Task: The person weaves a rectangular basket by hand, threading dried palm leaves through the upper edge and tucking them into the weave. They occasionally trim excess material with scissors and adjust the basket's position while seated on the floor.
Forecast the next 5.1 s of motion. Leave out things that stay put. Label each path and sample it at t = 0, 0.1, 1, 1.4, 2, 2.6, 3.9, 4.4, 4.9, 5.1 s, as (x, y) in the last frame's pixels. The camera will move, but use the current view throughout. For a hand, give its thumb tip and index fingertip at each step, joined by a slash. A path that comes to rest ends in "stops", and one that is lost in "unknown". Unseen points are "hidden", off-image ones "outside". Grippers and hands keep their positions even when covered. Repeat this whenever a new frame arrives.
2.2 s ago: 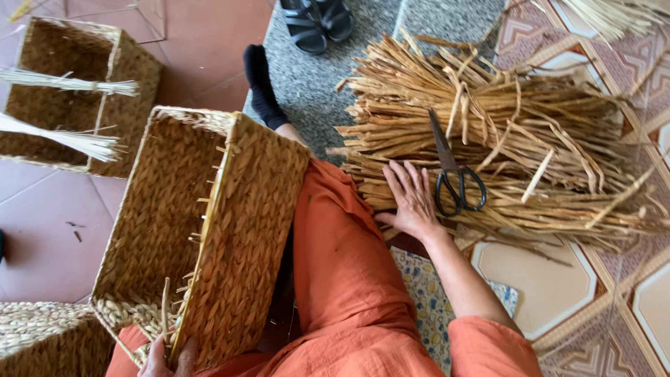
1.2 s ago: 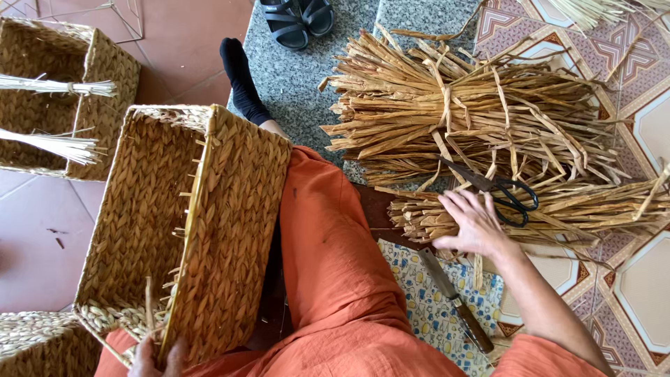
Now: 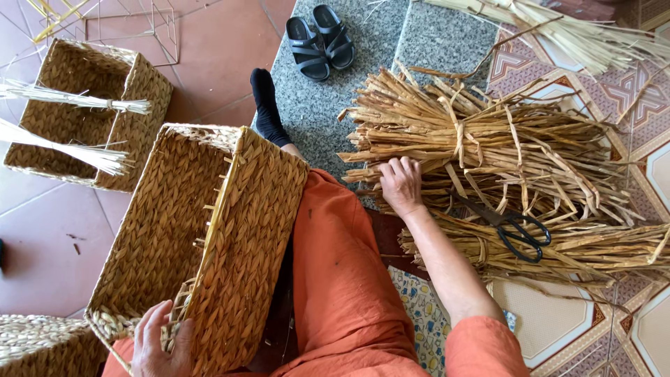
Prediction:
unfinished woven basket with yellow rim: (199, 246) (197, 246) (198, 242) (202, 237) (203, 216) stops
small tied bundle of dried leaves: (534, 249) (534, 249) (534, 249) (534, 249) (534, 249) (533, 245) (520, 245) (518, 244) (513, 246) (513, 246)
long pale dried leaf strip: hidden hidden hidden hidden hidden hidden (543, 248) (598, 270) outside outside
left hand: (189, 320)/(167, 303) (191, 321)/(170, 303) (194, 313)/(172, 297) (200, 295)/(172, 282) (283, 273)/(284, 265) (328, 272)/(332, 265) (412, 258)/(437, 234) (398, 253)/(422, 241) (394, 257)/(422, 240) (398, 261)/(424, 239)
right hand: (384, 172)/(382, 168) (383, 176)/(382, 173) (381, 171)/(379, 169) (384, 170)/(378, 168) (460, 246)/(467, 246) (438, 249)/(447, 243) (542, 241)/(545, 249) (641, 271)/(644, 281) outside outside

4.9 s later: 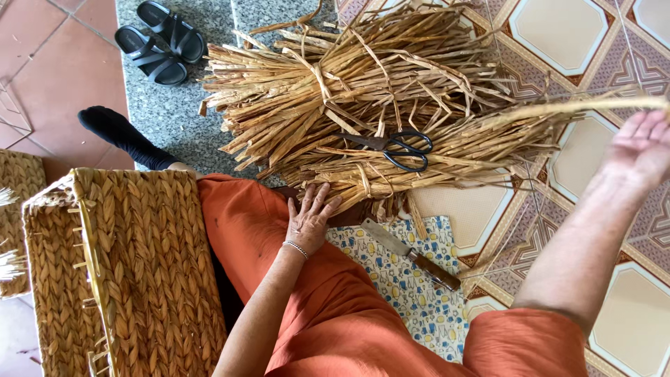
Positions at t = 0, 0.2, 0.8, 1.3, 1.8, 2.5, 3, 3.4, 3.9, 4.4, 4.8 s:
long pale dried leaf strip: (581, 106) (553, 97) (446, 142) stops
long tan dried leaf strip: hidden hidden (439, 179) (456, 178) (375, 191) (165, 305) (123, 314) outside (81, 376) outside (240, 230)
left hand: (323, 225)/(340, 197) (328, 227)/(340, 196) (324, 226)/(339, 195) (322, 224)/(339, 196) (358, 230)/(333, 188) (82, 354)/(108, 330) (55, 364)/(49, 356) (116, 333)/(111, 320) (151, 320)/(152, 309) (100, 360)/(108, 346) (133, 313)/(129, 311)
right hand: outside (613, 119)/(604, 117) (444, 172)/(446, 183) (497, 169)/(496, 169) (412, 189)/(409, 186) (320, 173)/(320, 176) (271, 152)/(284, 165) (99, 360)/(84, 359) (114, 349)/(96, 351) (162, 330)/(171, 319) (346, 150)/(354, 141)

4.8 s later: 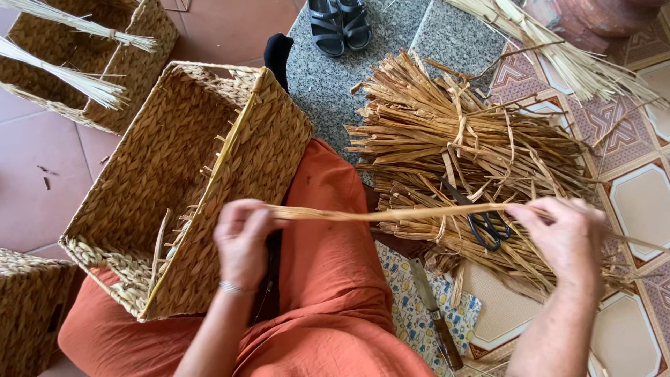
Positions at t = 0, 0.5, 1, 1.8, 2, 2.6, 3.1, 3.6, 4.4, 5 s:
long tan dried leaf strip: (419, 213) (457, 229) (498, 237) stops
long tan dried leaf strip: hidden hidden (417, 151) (412, 155) (404, 161) (340, 173) (404, 190) (481, 207) (504, 220) (504, 220)
wide tapered dried leaf strip: hidden hidden hidden hidden hidden hidden hidden hidden (406, 158) (375, 160)
left hand: (264, 212)/(261, 207) (376, 222)/(379, 208) (376, 188)/(374, 176) (326, 178)/(331, 171) (302, 190)/(310, 186) (132, 253)/(140, 241) (200, 213)/(200, 206) (378, 211)/(383, 195) (395, 177)/(383, 154) (308, 157)/(309, 151)
right hand: (512, 207)/(523, 205) (427, 166)/(427, 166) (399, 157)/(400, 156) (449, 162)/(452, 162) (424, 159)/(412, 160) (422, 154)/(417, 151) (506, 181)/(500, 181) (488, 171)/(488, 171) (405, 149)/(409, 148) (432, 153)/(433, 149)

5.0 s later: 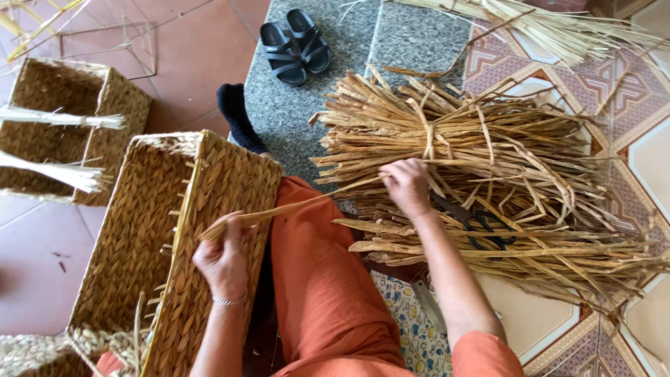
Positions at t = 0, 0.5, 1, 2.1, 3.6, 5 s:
black-handled scissors: (476, 227) (476, 227) (476, 227) (476, 227) (408, 269) (339, 282)
wide tapered dried leaf strip: (314, 200) (244, 240) (271, 268) (269, 278) (276, 275) (292, 276)
left hand: (234, 222)/(236, 214) (93, 295)/(99, 292) (143, 302)/(106, 300) (304, 237)/(310, 235) (301, 235)/(307, 230) (332, 261)/(331, 259)
right hand: (380, 171)/(379, 168) (387, 185)/(390, 186) (407, 191)/(409, 191) (464, 250)/(473, 243) (433, 254)/(411, 223) (365, 218)/(355, 222)

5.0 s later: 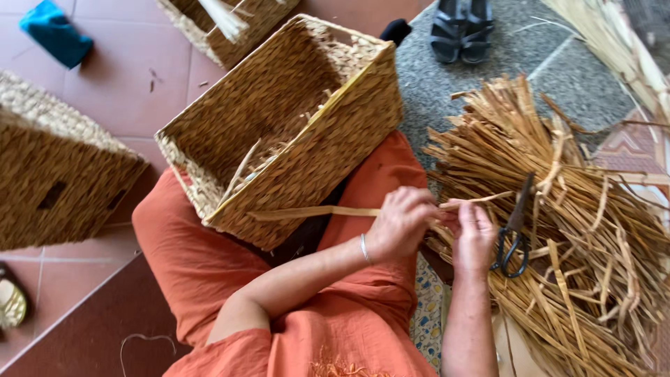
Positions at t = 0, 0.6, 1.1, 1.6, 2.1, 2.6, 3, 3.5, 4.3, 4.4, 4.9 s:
wide tapered dried leaf strip: (372, 213) (388, 199) (377, 223) (355, 194) (358, 198) (358, 199) (360, 223) (351, 220) (308, 166) (307, 167) (263, 175)
thin split dried leaf strip: hidden hidden hidden hidden hidden hidden hidden hidden (443, 178) (454, 179) (489, 194)
left hand: (422, 220)/(428, 216) (315, 183)/(331, 176) (346, 195)/(343, 192) (354, 199)/(354, 189) (355, 198)/(354, 189) (353, 201)/(355, 199) (355, 207)/(354, 198) (349, 203)/(349, 197) (234, 157)/(240, 158) (213, 160)/(219, 161) (146, 168)/(154, 165)
right hand: (467, 203)/(452, 201) (512, 219)/(497, 219) (417, 212)/(420, 212) (355, 195)/(354, 190) (360, 194)/(362, 197) (364, 200)/(363, 205) (375, 204)/(368, 202) (359, 203)/(355, 198) (486, 175)/(478, 177) (520, 176)/(511, 176) (615, 215)/(605, 210)

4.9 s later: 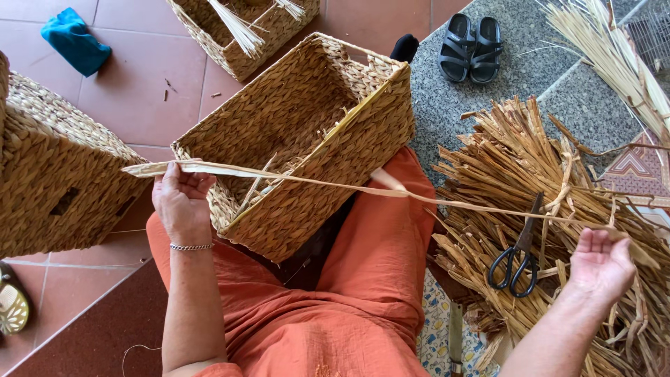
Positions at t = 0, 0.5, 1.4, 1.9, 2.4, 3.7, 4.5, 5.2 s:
wide tapered dried leaf strip: (283, 178) (266, 164) (339, 205) (352, 195) (370, 193) (378, 212) (385, 233) (377, 220)
thin split dried leaf strip: (502, 212) (551, 222) hidden hidden hidden hidden hidden hidden
left hand: (169, 164)/(176, 161) (170, 149)/(174, 145) (293, 251)/(300, 240) (299, 274)/(310, 280) (300, 291)/(308, 299) (282, 288)/(287, 289) (379, 210)/(376, 196) (371, 220)/(368, 218)
right hand: (632, 242)/(622, 236) (655, 288)/(648, 282) (332, 216)/(324, 211) (354, 189)/(346, 186) (390, 165)/(385, 160) (482, 133)/(476, 128) (394, 209)/(385, 213) (386, 211)/(382, 210)

